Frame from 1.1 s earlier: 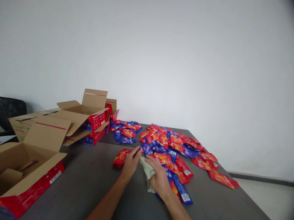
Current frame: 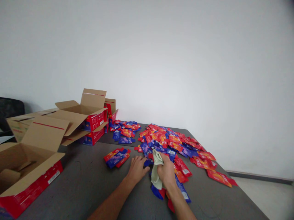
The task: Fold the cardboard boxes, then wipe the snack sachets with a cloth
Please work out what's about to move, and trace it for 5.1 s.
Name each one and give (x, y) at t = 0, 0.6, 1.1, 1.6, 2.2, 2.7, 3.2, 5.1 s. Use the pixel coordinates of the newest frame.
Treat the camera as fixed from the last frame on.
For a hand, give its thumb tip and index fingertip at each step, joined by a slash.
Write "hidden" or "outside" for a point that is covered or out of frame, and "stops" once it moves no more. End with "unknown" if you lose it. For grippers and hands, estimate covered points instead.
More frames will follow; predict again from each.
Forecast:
pale green cloth: (157, 168) (154, 169) (149, 171) (144, 168) (144, 166) (147, 169) (145, 168) (159, 167)
blue snack sachet: (148, 163) (144, 161) (143, 168) (143, 157) (143, 157) (136, 156) (142, 159) (125, 161)
left hand: (148, 167)/(148, 161) (140, 151)/(141, 155) (145, 161)/(150, 155) (141, 154)/(145, 151) (142, 154)/(145, 154) (136, 153)/(135, 149) (141, 154)/(146, 153) (150, 160)/(152, 156)
right hand: (162, 163)/(157, 152) (159, 163)/(153, 152) (153, 168)/(147, 155) (150, 177)/(138, 164) (152, 179)/(139, 164) (153, 174)/(143, 159) (152, 174)/(143, 156) (165, 165)/(159, 152)

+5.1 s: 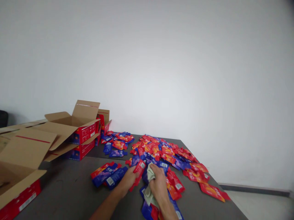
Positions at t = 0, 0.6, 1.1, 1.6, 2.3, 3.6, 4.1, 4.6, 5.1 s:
pale green cloth: (149, 182) (135, 180) (136, 180) (139, 180) (128, 189) (141, 181) (144, 183) (145, 182) (133, 184)
red snack sachet: (138, 174) (130, 177) (128, 181) (126, 173) (132, 170) (118, 168) (111, 175) stops
blue snack sachet: hidden hidden hidden hidden hidden (135, 164) (136, 160) (134, 164) (132, 172)
left hand: (140, 174)/(142, 170) (132, 165)/(138, 164) (131, 165)/(136, 164) (129, 171)/(128, 160) (131, 165)/(136, 166) (121, 171)/(126, 162) (138, 164)/(138, 159) (136, 166)/(136, 161) (132, 166)/(136, 163)
right hand: (155, 180)/(149, 165) (137, 189)/(129, 177) (137, 190)/(130, 175) (142, 187)/(135, 171) (134, 196)/(122, 180) (147, 186)/(138, 170) (149, 184)/(140, 169) (150, 183)/(142, 168) (138, 184)/(132, 171)

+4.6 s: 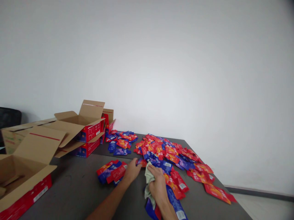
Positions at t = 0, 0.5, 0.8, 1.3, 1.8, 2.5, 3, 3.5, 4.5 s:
pale green cloth: (149, 181) (138, 182) (146, 176) (133, 186) (142, 182) (140, 182) (144, 186) (153, 183) (151, 181)
blue snack sachet: (138, 163) (136, 170) (138, 179) (138, 168) (135, 173) (134, 183) (130, 164) (122, 169) (113, 170)
left hand: (140, 165)/(140, 160) (136, 164)/(140, 162) (139, 170)/(142, 165) (135, 163)/(139, 166) (135, 167)/(134, 161) (138, 165)/(142, 164) (132, 163)/(134, 155) (125, 172)/(128, 166) (139, 165)/(140, 164)
right hand: (154, 181)/(146, 167) (142, 182)/(136, 169) (151, 180)/(146, 164) (134, 189)/(126, 182) (145, 180)/(140, 168) (144, 182)/(136, 170) (145, 181)/(138, 172) (156, 178)/(151, 167) (154, 178)/(149, 167)

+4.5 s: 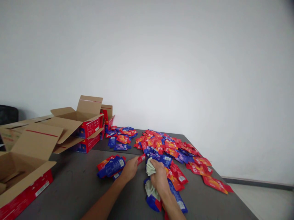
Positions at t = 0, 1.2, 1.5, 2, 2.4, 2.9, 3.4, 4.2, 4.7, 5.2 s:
pale green cloth: (151, 175) (141, 172) (141, 175) (140, 177) (144, 171) (133, 182) (144, 178) (147, 177) (162, 173) (159, 174)
blue snack sachet: (114, 166) (114, 166) (114, 166) (114, 166) (114, 166) (114, 166) (114, 166) (102, 166) (104, 163) (104, 163)
red snack sachet: (140, 159) (137, 167) (135, 162) (135, 166) (134, 170) (137, 161) (127, 163) (120, 163) (121, 167) (121, 167)
left hand: (139, 160)/(140, 159) (136, 179)/(142, 156) (134, 167)/(136, 153) (137, 160)/(141, 160) (138, 160)/(143, 157) (135, 157)/(143, 158) (131, 169)/(135, 161) (120, 170)/(126, 163) (155, 174)/(152, 166) (146, 174)/(150, 165)
right hand: (154, 172)/(149, 162) (147, 178)/(137, 164) (146, 177)/(137, 164) (142, 175)/(138, 163) (148, 175)/(142, 160) (138, 187)/(126, 175) (149, 179)/(140, 164) (151, 173)/(143, 162) (164, 165)/(158, 156) (161, 167)/(156, 159)

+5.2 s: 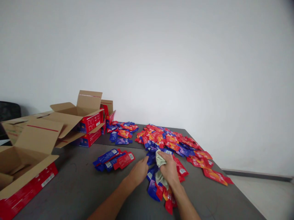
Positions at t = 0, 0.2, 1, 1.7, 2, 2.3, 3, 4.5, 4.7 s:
pale green cloth: (160, 166) (154, 166) (152, 162) (147, 168) (142, 170) (146, 168) (142, 172) (156, 165) (153, 166)
blue snack sachet: (151, 159) (145, 160) (146, 165) (138, 155) (139, 154) (139, 165) (137, 157) (119, 158) (119, 158)
blue snack sachet: hidden hidden hidden hidden hidden hidden hidden (142, 173) (143, 165)
left hand: (147, 166)/(151, 158) (142, 166)/(148, 158) (144, 174)/(149, 155) (139, 157)/(142, 150) (139, 153)/(143, 151) (142, 157)/(146, 157) (138, 154)/(143, 152) (142, 174)/(144, 172) (141, 172)/(145, 163)
right hand: (161, 160)/(157, 153) (157, 164)/(151, 155) (157, 168)/(149, 153) (152, 170)/(144, 156) (146, 173)/(137, 160) (151, 171)/(143, 156) (148, 176)/(137, 162) (162, 168)/(154, 155) (158, 169)/(149, 156)

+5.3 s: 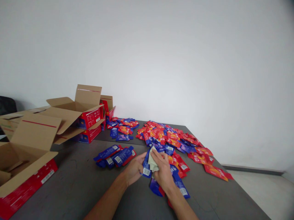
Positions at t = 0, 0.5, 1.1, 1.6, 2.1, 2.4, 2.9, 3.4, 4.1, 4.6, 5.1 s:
pale green cloth: (153, 161) (151, 165) (144, 168) (141, 172) (158, 161) (164, 158) (162, 158) (160, 161) (145, 170) (152, 162) (147, 166)
blue snack sachet: (148, 164) (141, 155) (144, 153) (144, 154) (137, 149) (128, 149) (121, 154) stops
blue snack sachet: (154, 186) (154, 186) (154, 186) (154, 186) (154, 186) (154, 186) (155, 180) (145, 169) (143, 156) (144, 162) (141, 153)
left hand: (145, 172)/(153, 152) (142, 153)/(142, 147) (140, 148)/(147, 149) (143, 149)/(150, 152) (139, 153)/(141, 146) (130, 154)/(133, 146) (158, 187)/(160, 174) (146, 176)/(148, 165) (144, 157)/(147, 150) (147, 157)/(150, 150) (142, 152)/(143, 146)
right hand: (158, 168)/(149, 153) (156, 169)/(147, 155) (150, 173)/(139, 160) (148, 178)/(135, 163) (164, 167)/(154, 152) (169, 164)/(161, 151) (168, 165)/(160, 152) (166, 164)/(157, 153) (152, 174)/(139, 163) (157, 168)/(148, 153) (153, 171)/(143, 159)

